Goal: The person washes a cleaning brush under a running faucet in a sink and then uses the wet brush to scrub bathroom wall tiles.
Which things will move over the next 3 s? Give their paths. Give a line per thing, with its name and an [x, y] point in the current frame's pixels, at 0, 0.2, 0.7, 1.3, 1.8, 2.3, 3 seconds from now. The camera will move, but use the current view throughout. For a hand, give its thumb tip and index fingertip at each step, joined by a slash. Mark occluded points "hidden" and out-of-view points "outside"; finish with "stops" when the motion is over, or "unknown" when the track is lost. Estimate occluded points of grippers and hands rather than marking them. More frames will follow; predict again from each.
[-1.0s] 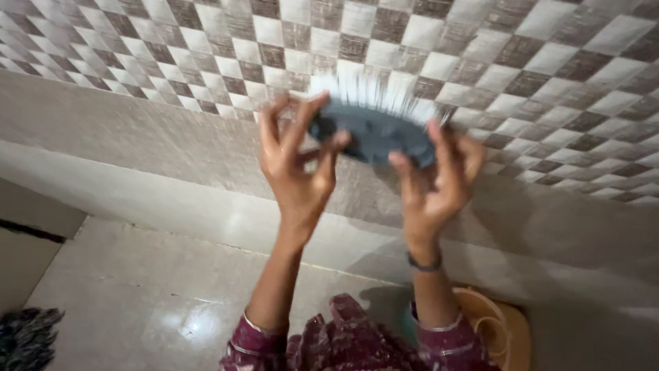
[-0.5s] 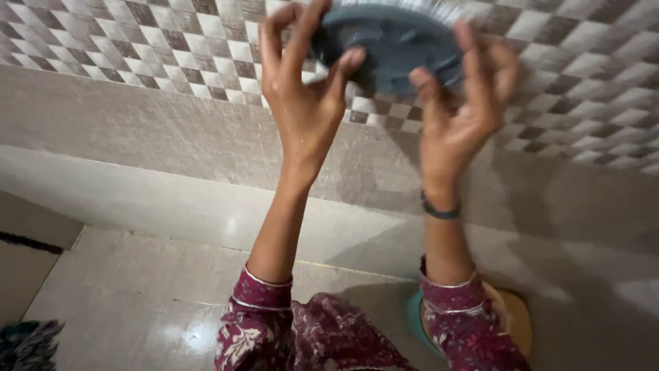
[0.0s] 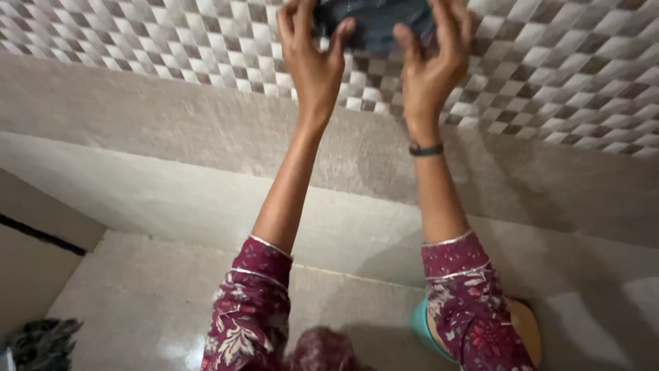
gray scrub brush with white bristles: [374, 19] [368, 20] outside [303, 22] [299, 105] [303, 67] [317, 76]
left hand: [352, 21]/outside [346, 26]/outside outside [279, 24]/outside [287, 103]/[277, 80] [289, 72]/[277, 49] [304, 74]/[292, 50]
right hand: [394, 36]/[429, 4] [387, 39]/[422, 10] outside [316, 34]/[352, 12] [310, 113]/[331, 99] [316, 77]/[340, 56] [330, 81]/[352, 61]

